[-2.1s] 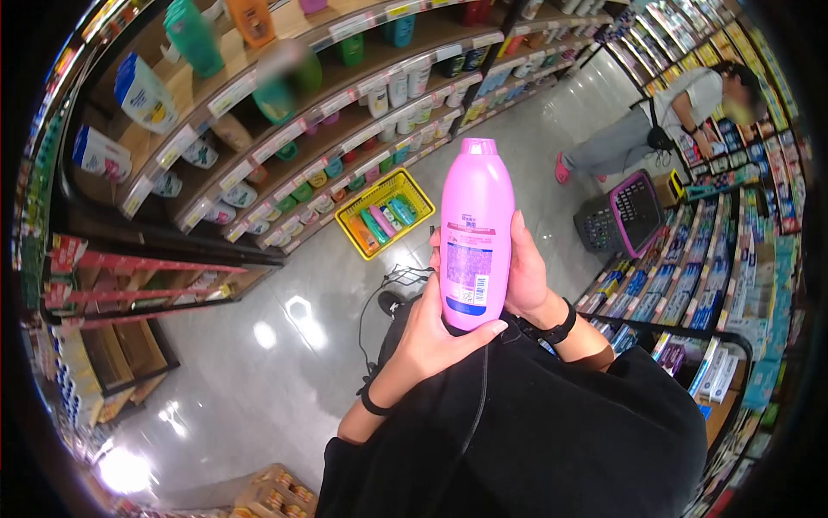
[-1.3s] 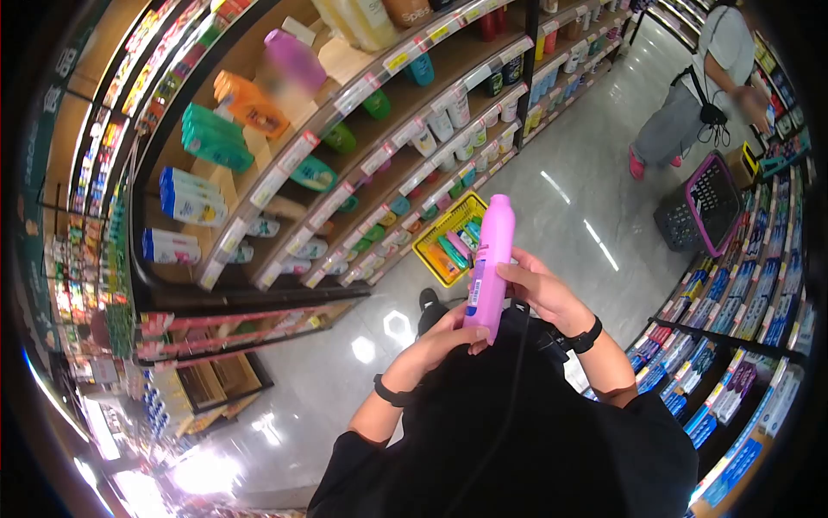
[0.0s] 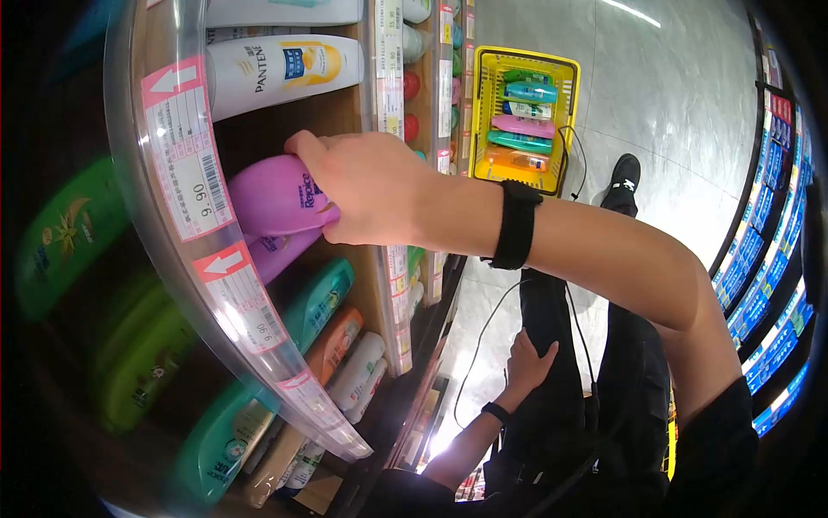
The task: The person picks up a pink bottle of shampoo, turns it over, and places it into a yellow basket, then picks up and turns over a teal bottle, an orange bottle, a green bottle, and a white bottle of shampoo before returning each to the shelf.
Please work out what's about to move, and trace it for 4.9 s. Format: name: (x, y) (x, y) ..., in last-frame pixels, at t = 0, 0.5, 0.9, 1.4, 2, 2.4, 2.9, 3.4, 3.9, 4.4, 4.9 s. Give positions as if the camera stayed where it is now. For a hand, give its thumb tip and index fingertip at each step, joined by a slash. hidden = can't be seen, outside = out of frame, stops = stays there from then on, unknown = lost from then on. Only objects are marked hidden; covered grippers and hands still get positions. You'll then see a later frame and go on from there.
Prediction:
pink shampoo bottle: (282, 196) (270, 217) (275, 206) (285, 202) (315, 188) stops
pink shampoo bottle: (523, 126) (523, 126) (523, 126) (523, 126) (523, 126) (523, 126) (517, 125) (526, 139) (710, 222) hidden hidden
left hand: (556, 344)/(522, 329) (554, 343)/(524, 329) (552, 343)/(522, 328) (554, 342)/(524, 328) (553, 344)/(524, 330) (574, 334)/(534, 313) (573, 335)/(544, 311) (581, 324)/(541, 298) (614, 317)/(590, 306) outside/(672, 492) unknown
right hand: (335, 216)/(314, 161) (314, 212)/(275, 174) (326, 207)/(288, 160) (344, 198)/(315, 152) (474, 203)/(460, 179) (568, 167)/(564, 153) (536, 135)/(538, 121) (543, 154)/(546, 145) (714, 267)/(714, 252) unknown

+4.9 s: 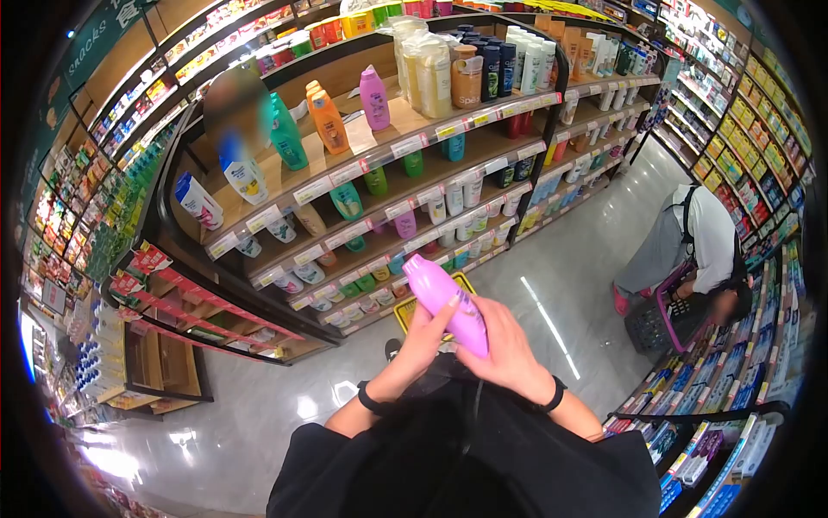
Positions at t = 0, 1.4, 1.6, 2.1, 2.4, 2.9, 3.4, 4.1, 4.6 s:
pink shampoo bottle: (448, 304) (507, 315) (490, 318) (508, 303) (499, 303) (499, 303) (482, 307) (406, 285) (380, 249)
left hand: (452, 301)/(451, 289) (501, 357)/(474, 287) (489, 360)/(461, 291) (501, 344)/(480, 275) (492, 344)/(470, 275) (492, 343)/(471, 276) (479, 331)/(460, 288) (411, 274)/(415, 278) (384, 239)/(384, 240)
right hand: (461, 347)/(474, 299) (552, 314)/(484, 338) (536, 316)/(471, 338) (550, 309)/(486, 322) (540, 308)/(477, 322) (540, 308)/(476, 324) (483, 331)/(487, 303) (457, 320)/(465, 302) (447, 317)/(453, 308)

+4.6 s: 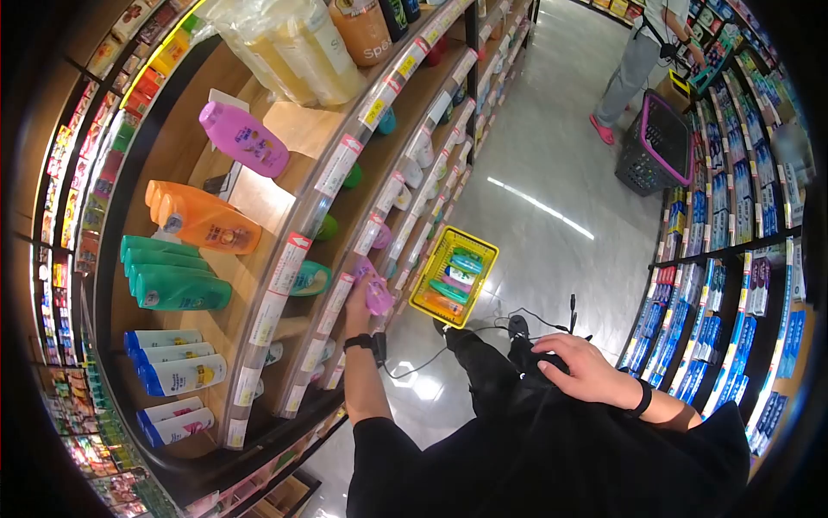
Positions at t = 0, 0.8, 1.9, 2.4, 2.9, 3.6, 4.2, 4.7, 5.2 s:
pink shampoo bottle: (373, 286) (367, 269) (362, 257) stops
left hand: (370, 274)/(369, 273) (367, 258)/(347, 259) (472, 386)/(467, 383) (480, 417)/(479, 413) (490, 422)/(489, 419) (545, 383)/(542, 384) (550, 332)/(546, 327) (556, 332)/(556, 326) (545, 341)/(543, 333)

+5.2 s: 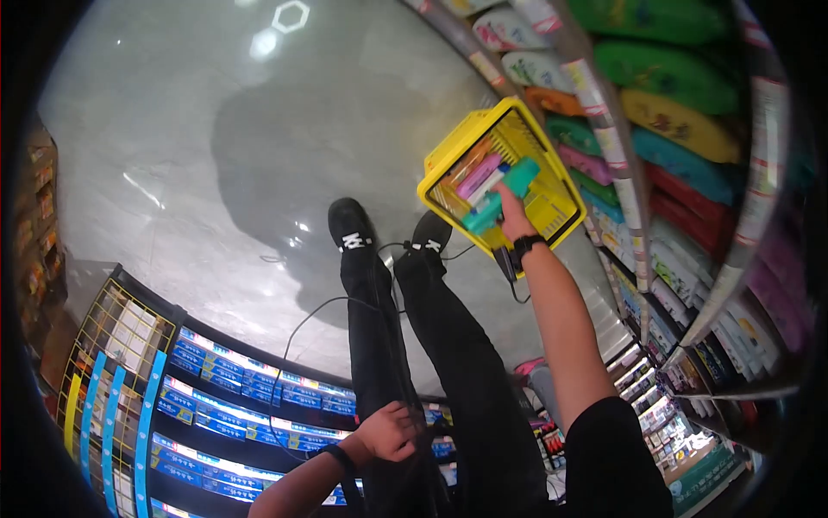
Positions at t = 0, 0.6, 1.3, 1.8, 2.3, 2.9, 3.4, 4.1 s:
teal shampoo bottle: (501, 197) (527, 443) (490, 431) outside hidden hidden hidden hidden
left hand: (412, 442)/(422, 429) (375, 512)/(375, 491) (223, 484)/(227, 459) unknown
right hand: (494, 184)/(495, 186) (533, 462)/(547, 428) (468, 448)/(476, 429) unknown

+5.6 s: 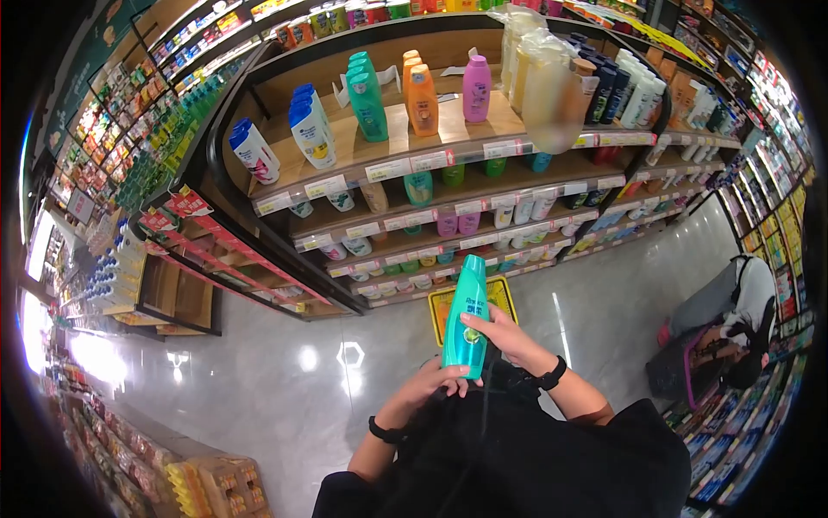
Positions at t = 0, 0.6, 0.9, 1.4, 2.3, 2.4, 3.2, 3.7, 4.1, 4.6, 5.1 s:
teal shampoo bottle: (466, 319) (434, 281) (427, 261) (419, 242) (410, 235) stops
left hand: (466, 369)/(475, 368) (420, 328)/(424, 329) (398, 399)/(400, 398) (414, 398)/(418, 396) (417, 395)/(420, 393) (417, 395)/(420, 393) (418, 391)/(418, 385) (431, 392)/(433, 387) (445, 344)/(444, 345) (454, 332)/(460, 331) (451, 331)/(454, 331)
right hand: (465, 317)/(459, 312) (427, 279)/(429, 282) (419, 258)/(424, 247) (414, 245)/(415, 232) (407, 237)/(411, 227) (408, 237)/(413, 228) (426, 289)/(431, 274) (457, 425)/(472, 408) (452, 419)/(468, 409) (428, 410)/(441, 408) (431, 410)/(445, 408)

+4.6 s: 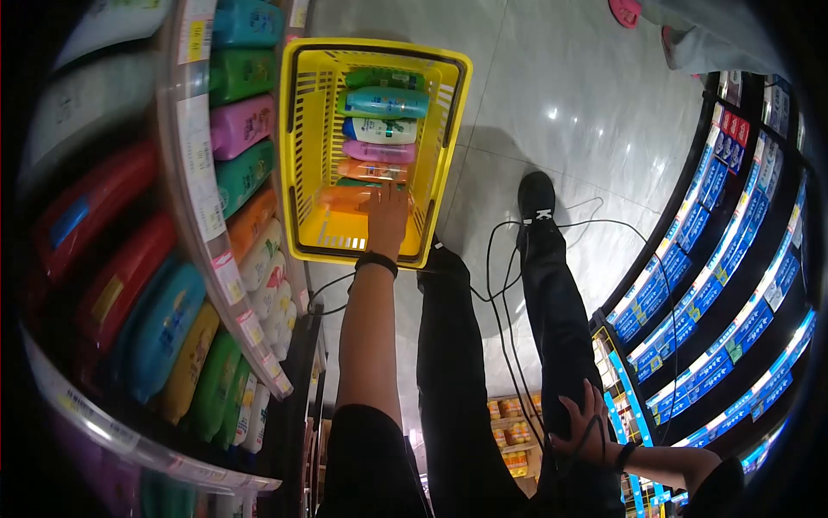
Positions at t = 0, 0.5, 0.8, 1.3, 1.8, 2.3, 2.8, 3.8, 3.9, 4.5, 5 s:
orange shampoo bottle: (362, 199) (359, 204) (364, 206) (367, 232) (434, 487) outside hidden hidden hidden hidden hidden
left hand: (397, 206)/(400, 191) (391, 210)/(393, 200) (393, 212)/(393, 205) (380, 249)/(359, 232) outside/(428, 509) outside unknown
right hand: (554, 440)/(564, 399) (560, 439)/(569, 398) (556, 441)/(566, 398) (570, 437)/(581, 398) (605, 410)/(610, 378) (631, 447)/(637, 411) unknown

